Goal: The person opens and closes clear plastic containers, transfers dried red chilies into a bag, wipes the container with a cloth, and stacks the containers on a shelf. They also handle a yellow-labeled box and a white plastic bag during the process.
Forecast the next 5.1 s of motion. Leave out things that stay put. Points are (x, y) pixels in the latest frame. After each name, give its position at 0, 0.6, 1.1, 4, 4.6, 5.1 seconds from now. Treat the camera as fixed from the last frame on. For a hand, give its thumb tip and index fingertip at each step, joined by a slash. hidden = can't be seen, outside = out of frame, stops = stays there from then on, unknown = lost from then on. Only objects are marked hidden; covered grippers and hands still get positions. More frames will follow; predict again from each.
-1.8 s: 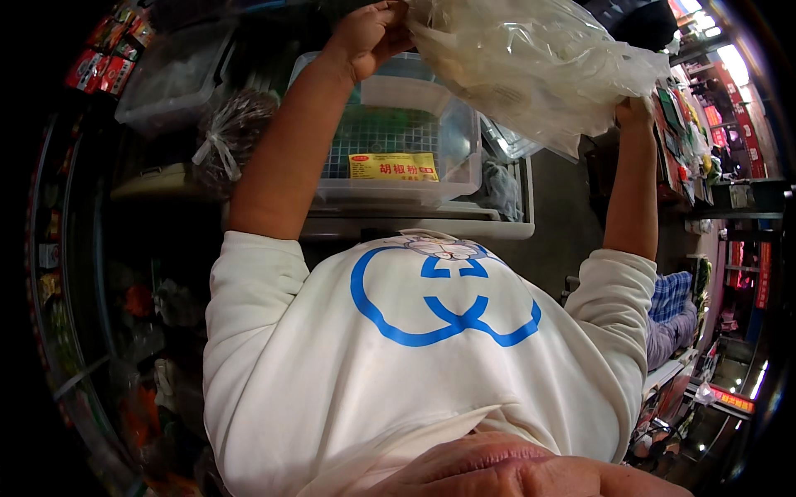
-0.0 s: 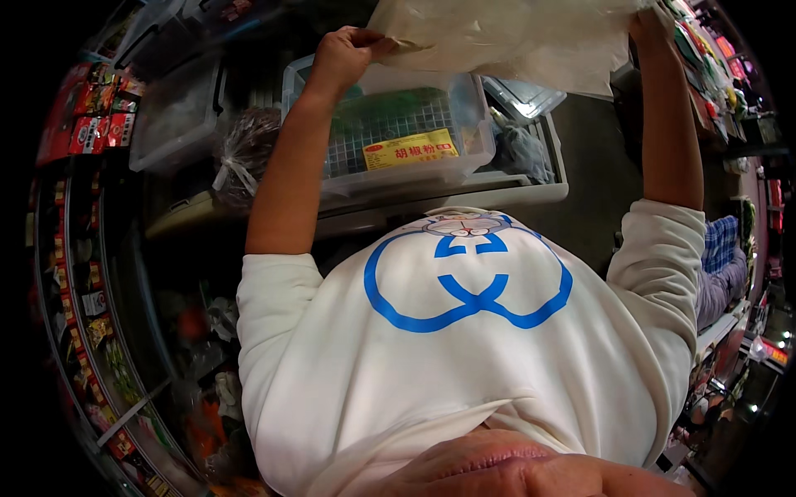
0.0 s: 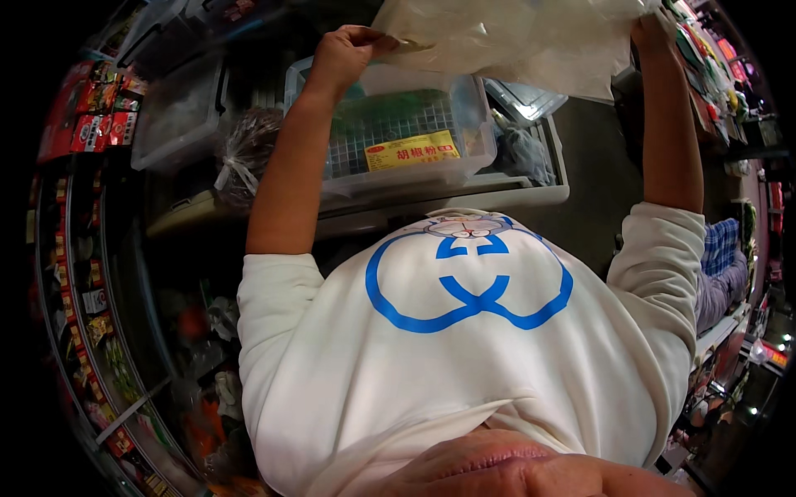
translucent white plastic bag: (512, 37) (516, 30) (511, 17) (555, 29) (528, 36) outside
left hand: (391, 42)/(384, 38) outside outside outside outside unknown
right hand: outside (642, 25)/(641, 23) (637, 28)/(636, 22) outside outside unknown

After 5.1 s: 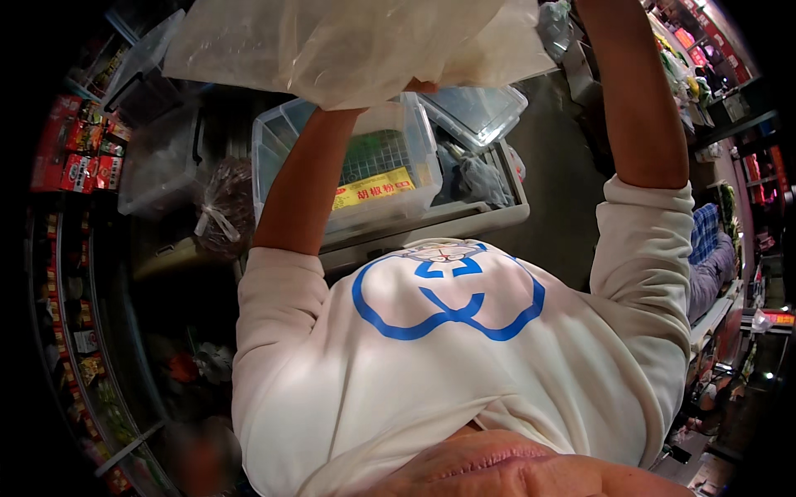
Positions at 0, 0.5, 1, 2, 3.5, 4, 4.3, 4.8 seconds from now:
translucent white plastic bag: (361, 47) (341, 57) (320, 40) hidden (228, 161) stops
yellow label with red characters: (373, 190) (373, 190) (373, 190) (373, 190) (373, 190) (360, 187) (277, 88) (197, 141)
grey cloth: (479, 178) (479, 178) (479, 178) (479, 178) (486, 172) (529, 174) (557, 162) (500, 184)
right hand: outside outside outside (469, 150)/(461, 148) (504, 164)/(491, 161) (548, 165)/(536, 154) (552, 164)/(544, 148) (497, 181)/(492, 164)

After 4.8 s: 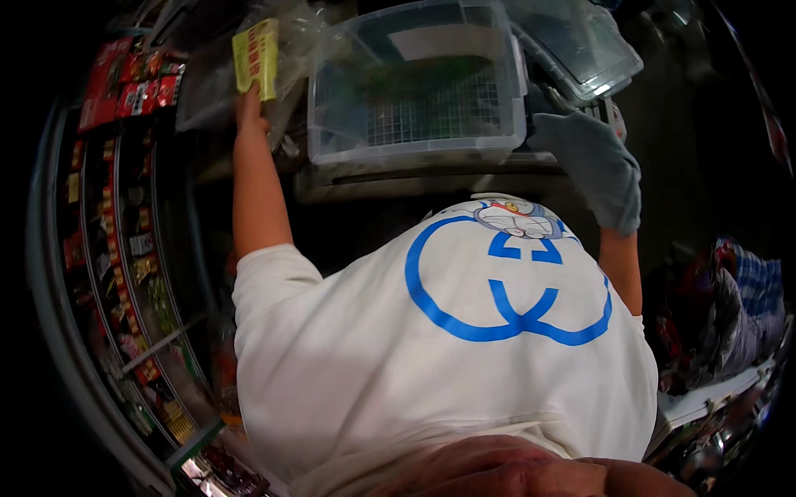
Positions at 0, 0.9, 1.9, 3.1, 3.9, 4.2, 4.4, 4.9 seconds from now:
yellow label with red characters: (256, 58) (281, 69) (282, 79) stops
clear plastic storage bin: (417, 84) (417, 84) (415, 86) (375, 106) (614, 105) stops
clear plastic lid: (575, 47) (575, 47) (575, 47) (575, 47) (561, 37) (557, 35) (578, 32) (536, 32)
grey cloth: (595, 155) (611, 162) (567, 141) (576, 150) (558, 147) stops
left hand: (255, 83)/(249, 88) (264, 64)/(260, 55) (312, 125)/(313, 120) (331, 128)/(311, 122) (381, 205)/(341, 202) (413, 166)/(375, 149) (439, 136)/(394, 109) (458, 37)/(414, 9)
right hand: (592, 149)/(591, 127) (614, 127)/(613, 122) (540, 129)/(539, 109) (547, 131)/(545, 120) (618, 60)/(626, 57) (606, 59)/(598, 58) (629, 71)/(621, 64) (608, 74)/(594, 60)

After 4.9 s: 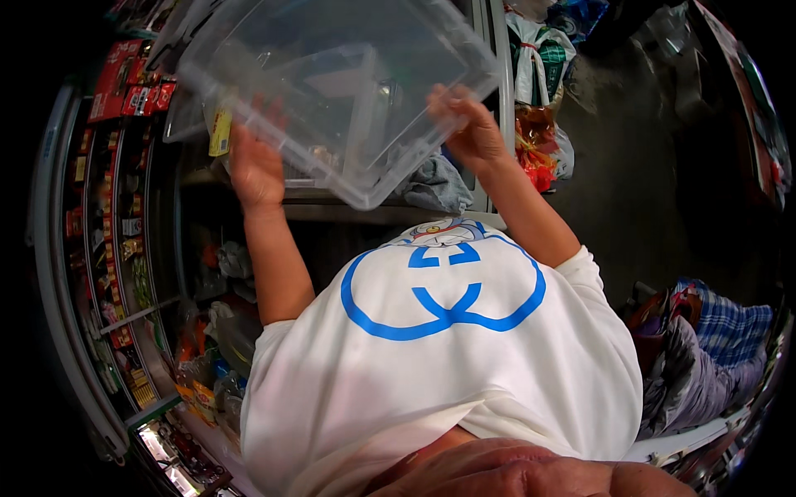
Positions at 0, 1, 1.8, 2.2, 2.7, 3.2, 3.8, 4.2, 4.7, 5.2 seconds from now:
clear plastic lid: (342, 87) (298, 92) (414, 82) (415, 67) (397, 83) (402, 89) (403, 76) (402, 78) (384, 79) (335, 71)
dark blue cloth: hidden (536, 93) (564, 63) (457, 74) (550, 44) (475, 94) (470, 89) (433, 104) (525, 51) (492, 121)
left hand: (240, 130)/(248, 97) (261, 165)/(230, 103) (403, 213)/(381, 93) (391, 194)/(376, 98) (381, 199)/(362, 87) (384, 193)/(376, 115) (391, 178)/(371, 107) (388, 184)/(373, 121) (366, 194)/(356, 111) (323, 183)/(287, 97)
right hand: (453, 104)/(450, 91) (572, 79)/(533, 52) (510, 69)/(533, 2) (374, 131)/(371, 50) (477, 55)/outside (414, 87)/(412, 32) (401, 106)/(406, 42) (368, 143)/(354, 80) (487, 49)/(508, 7) (460, 121)/(471, 89)

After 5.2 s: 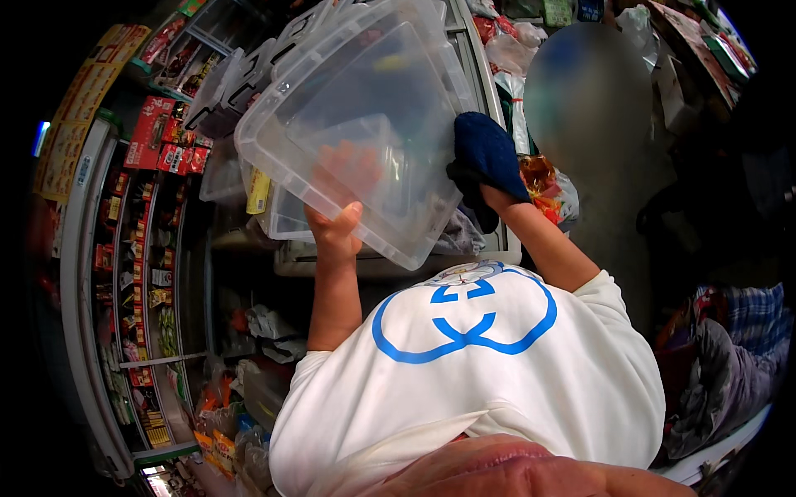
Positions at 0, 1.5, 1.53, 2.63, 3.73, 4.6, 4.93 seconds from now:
clear plastic lid: (361, 130) (380, 139) (379, 139) (377, 117) (459, 124) (476, 139) (474, 139)
dark blue cloth: (485, 162) (503, 114) (504, 116) (559, 241) (529, 125) (488, 134) (531, 137)
left hand: (356, 211)/(327, 147) (371, 218)/(347, 149) (371, 218)/(347, 148) (337, 165)/(317, 101) (422, 199)/(431, 126) (442, 207)/(458, 155) (436, 206)/(454, 162)
right hand: (459, 165)/(464, 138) (466, 107)/(476, 89) (467, 110)/(477, 94) (565, 224)/(558, 219) (509, 131)/(518, 101) (454, 152)/(472, 110) (520, 121)/(532, 89)

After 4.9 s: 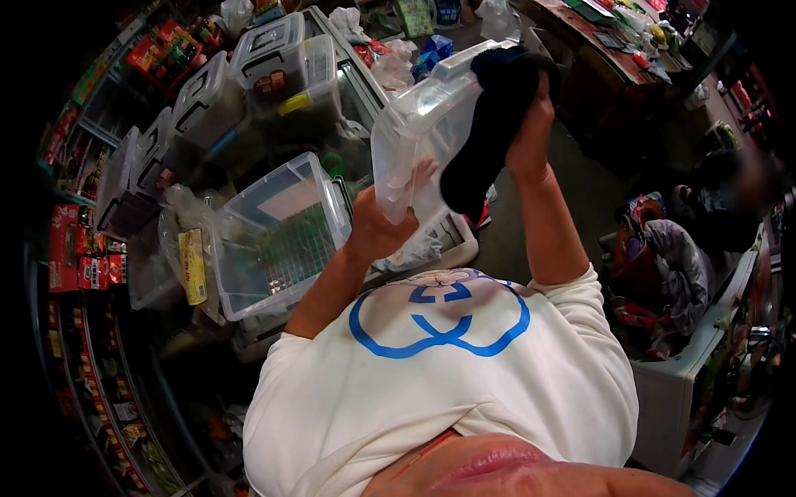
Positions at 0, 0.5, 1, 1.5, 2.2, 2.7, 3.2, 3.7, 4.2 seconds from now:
clear plastic lid: (435, 137) (432, 157) (434, 155) (457, 125) (442, 144) (455, 133) (431, 147) (419, 172) (415, 174)
dark blue cloth: (495, 118) (458, 158) (448, 138) (439, 151) (395, 184) (399, 184) (401, 186) (437, 177) (489, 125)
left hand: (415, 210)/(423, 162) (420, 207)/(421, 179) (424, 210)/(422, 184) (419, 227)/(416, 220) (417, 219)/(415, 201) (402, 221)/(399, 199) (407, 237)/(405, 197) (389, 231)/(392, 198) (381, 229)/(391, 195)
right hand: (483, 107)/(488, 79) (461, 141)/(452, 120) (442, 159)/(433, 138) (415, 201)/(419, 176) (364, 226)/(365, 217) (377, 239)/(375, 232) (396, 237)/(390, 232) (420, 203)/(413, 173) (478, 117)/(475, 98)

